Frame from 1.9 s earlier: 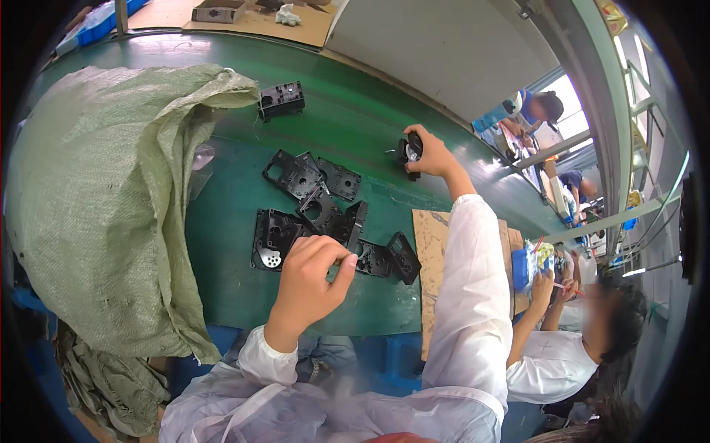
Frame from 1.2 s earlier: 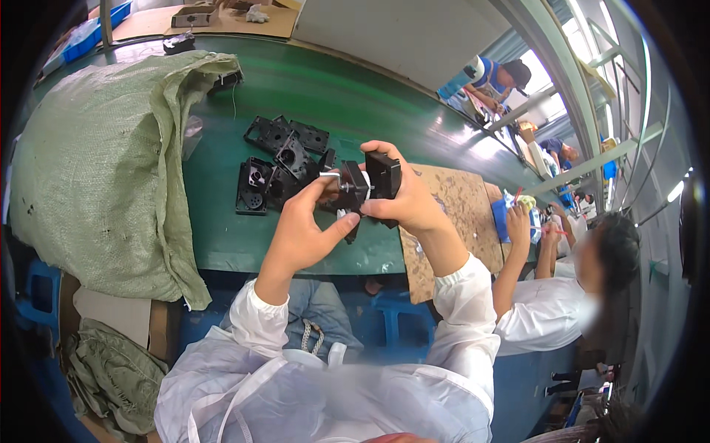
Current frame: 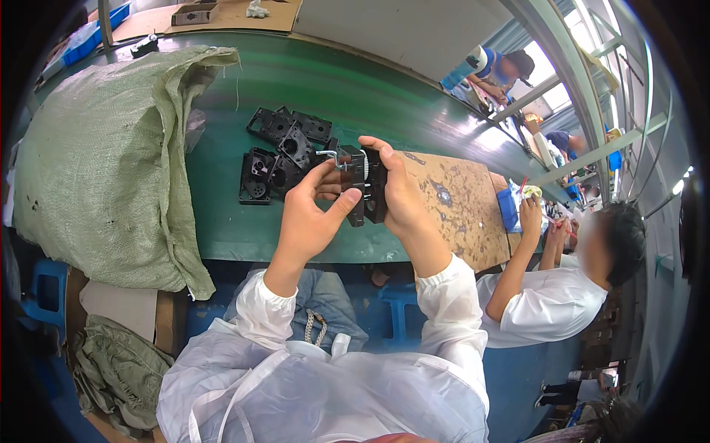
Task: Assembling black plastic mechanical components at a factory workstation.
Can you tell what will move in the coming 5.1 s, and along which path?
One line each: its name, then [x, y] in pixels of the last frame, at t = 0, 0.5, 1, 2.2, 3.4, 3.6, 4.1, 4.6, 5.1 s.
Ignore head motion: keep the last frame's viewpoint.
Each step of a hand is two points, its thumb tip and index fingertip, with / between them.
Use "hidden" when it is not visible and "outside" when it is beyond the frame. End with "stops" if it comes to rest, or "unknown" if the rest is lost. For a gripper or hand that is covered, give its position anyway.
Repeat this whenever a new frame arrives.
black gear plate with metal crank: [353, 179] [353, 177] [348, 172] [354, 177] [435, 156] [446, 160] [457, 172] [406, 114] [251, 59]
black plastic housing cover: [375, 185] [371, 182] [367, 179] [365, 175] [434, 170] [445, 173] [456, 182] [406, 120] [251, 68]
left hand: [356, 198]/[339, 166] [355, 197]/[336, 167] [356, 210]/[348, 182] [360, 213]/[352, 192] [365, 201]/[370, 186] [368, 209]/[374, 198] [362, 212]/[367, 207] [299, 193]/[297, 180] [315, 202]/[312, 177]
right hand: [386, 148]/[361, 142] [378, 147]/[355, 142] [372, 162]/[364, 140] [382, 152]/[366, 165] [454, 148]/[438, 144] [456, 154]/[441, 150] [456, 155]/[445, 153] [404, 103]/[393, 110] [372, 115]/[384, 108]

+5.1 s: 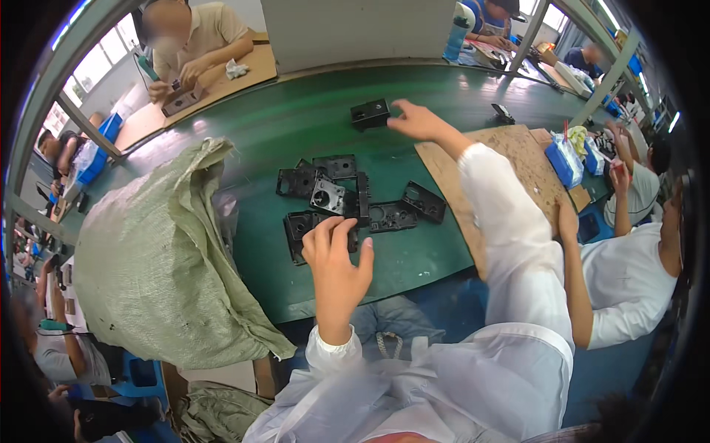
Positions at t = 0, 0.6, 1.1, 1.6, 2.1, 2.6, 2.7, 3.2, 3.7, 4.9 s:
black plastic housing cover: [424, 202] [417, 221] [452, 233] [492, 112] [444, 110] [424, 106] [424, 122] [436, 233] [424, 272] [398, 276]
black gear plate with metal crank: [503, 113] [503, 113] [503, 113] [503, 113] [458, 123] [434, 123] [434, 139] [421, 213] [407, 227] [405, 235]
left hand: [363, 245]/[351, 223] [405, 245]/[392, 213] [424, 246]/[417, 217] [437, 259]/[442, 251] [435, 245]/[439, 241] [423, 243]/[425, 229] [416, 240]/[411, 218] [425, 265]/[408, 229] [419, 271]/[408, 235] [424, 267]/[408, 242]
right hand: [392, 126]/[402, 112] [432, 242]/[410, 189] [451, 259]/[457, 166] [478, 122]/[480, 81] [459, 125]/[438, 102] [433, 136]/[417, 101] [435, 157]/[415, 113] [434, 237]/[419, 179] [418, 223]/[409, 190] [419, 190]/[389, 198]

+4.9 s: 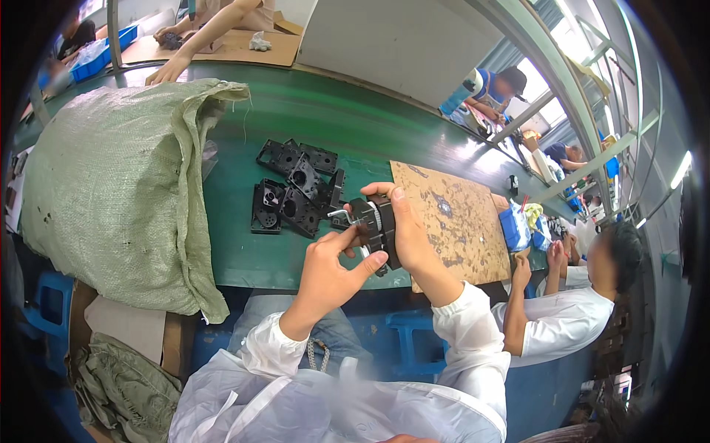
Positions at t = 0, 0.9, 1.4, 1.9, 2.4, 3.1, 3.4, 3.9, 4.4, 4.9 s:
black plastic housing cover: [385, 229] [325, 207] [313, 192] [380, 126] [371, 113] stops
black gear plate with metal crank: [367, 229] [328, 204] [323, 193] [376, 125] [371, 107] stops
left hand: [379, 260]/[369, 236] [359, 251]/[351, 225] [353, 244]/[344, 222] [338, 236]/[335, 214] [337, 235]/[335, 232] [336, 247]/[337, 244] [262, 302]/[265, 290] [243, 78]/[237, 73] [236, 110]/[229, 110] [246, 83]/[246, 82]
right hand: [395, 190]/[364, 192] [377, 197]/[360, 182] [366, 183]/[353, 179] [403, 128]/[398, 130] [362, 154]/[361, 141] [348, 201]/[356, 178] [314, 239]/[314, 221] [284, 239]/[278, 232] [304, 232]/[297, 224] [304, 229]/[297, 223]

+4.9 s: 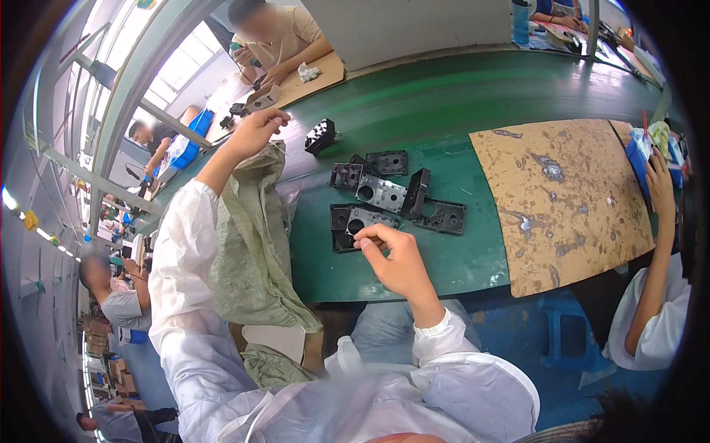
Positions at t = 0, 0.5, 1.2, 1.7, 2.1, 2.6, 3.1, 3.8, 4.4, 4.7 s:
thin pale plastic strand: hidden hidden [291, 153] [285, 175] [277, 203] [279, 213] [278, 213] [270, 205] [275, 206] [277, 191]
left hand: [284, 132]/[287, 129] [286, 162]/[286, 159] [275, 143]/[278, 140] [275, 171]/[277, 171] [263, 194]/[265, 198] [268, 200]/[269, 203] [269, 201]/[269, 204] [269, 204]/[271, 201] [269, 211]/[268, 207] [268, 188]/[268, 184]
right hand: [366, 244]/[360, 240] [367, 247]/[359, 241] [319, 259]/[313, 255] [330, 256]/[324, 249] [297, 233]/[295, 220] [289, 225]/[286, 220] [289, 224]/[283, 223] [282, 219]/[277, 219] [283, 211]/[277, 213] [284, 194]/[282, 195]

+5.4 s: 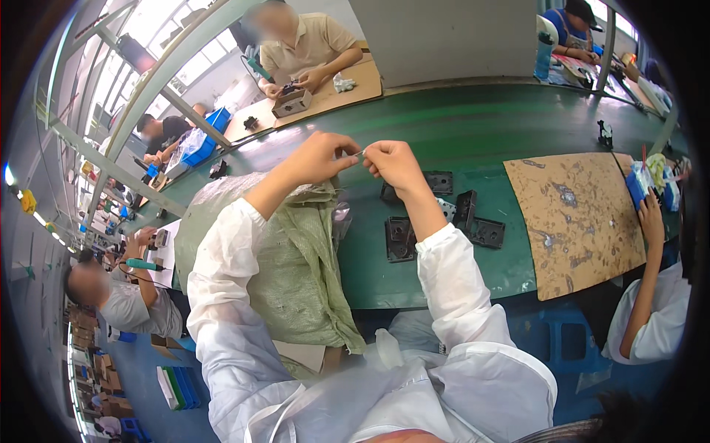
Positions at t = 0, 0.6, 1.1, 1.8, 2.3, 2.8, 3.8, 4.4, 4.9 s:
thin pale plastic strand: [359, 153] [359, 146] [371, 141] [366, 139] [370, 147] [360, 155] [343, 169] [352, 169] [360, 169]
left hand: [351, 156]/[352, 154] [342, 159]/[343, 159] [359, 147]/[360, 147] [355, 146]/[354, 144] [363, 146]/[361, 142] [409, 143]/[401, 144] [347, 152]/[337, 159] [339, 173]/[337, 175] [345, 175]/[346, 178]
right hand: [369, 155]/[363, 161] [378, 140]/[377, 144] [378, 141]/[378, 150] [376, 138]/[376, 146] [397, 144]/[398, 149] [464, 222]/[468, 195] [361, 168]/[361, 161] [365, 175]/[362, 184] [374, 169]/[368, 178]

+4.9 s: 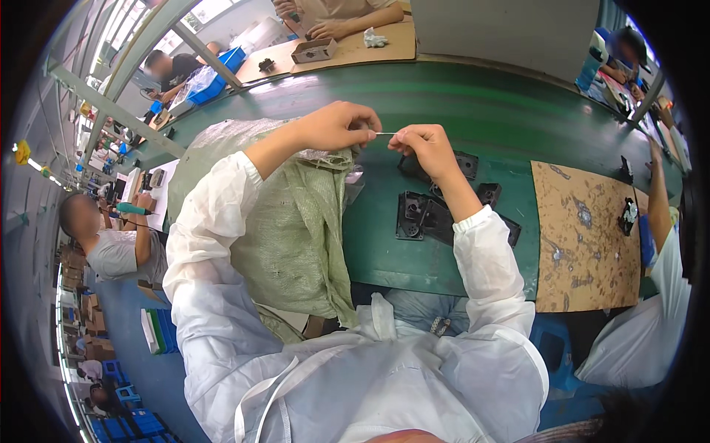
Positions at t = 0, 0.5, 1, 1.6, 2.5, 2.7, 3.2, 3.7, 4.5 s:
black plastic housing cover: [488, 195] [488, 195] [488, 195] [488, 195] [488, 195] [488, 195] [488, 195] [485, 202] [562, 187]
black gear plate with metal crank: [626, 169] [626, 169] [626, 169] [626, 169] [626, 169] [626, 169] [626, 169] [626, 169] [525, 116]
thin pale plastic strand: [385, 134] [389, 131] [378, 133] [379, 139] [380, 128] [382, 132] [400, 141] hidden hidden
left hand: [368, 137]/[368, 140] [371, 137]/[374, 138] [369, 138]/[370, 141] [370, 140]/[369, 143] [374, 131]/[373, 136] [373, 132]/[371, 137] [384, 134]/[382, 138] [456, 135]/[446, 136] [495, 105]/[494, 105]
right hand: [400, 136]/[392, 145] [401, 137]/[392, 143] [387, 141]/[386, 134] [386, 142]/[394, 145] [390, 136]/[391, 133] [389, 138]/[392, 137] [443, 132]/[448, 135] [485, 209]/[491, 181] [551, 201]/[558, 171]

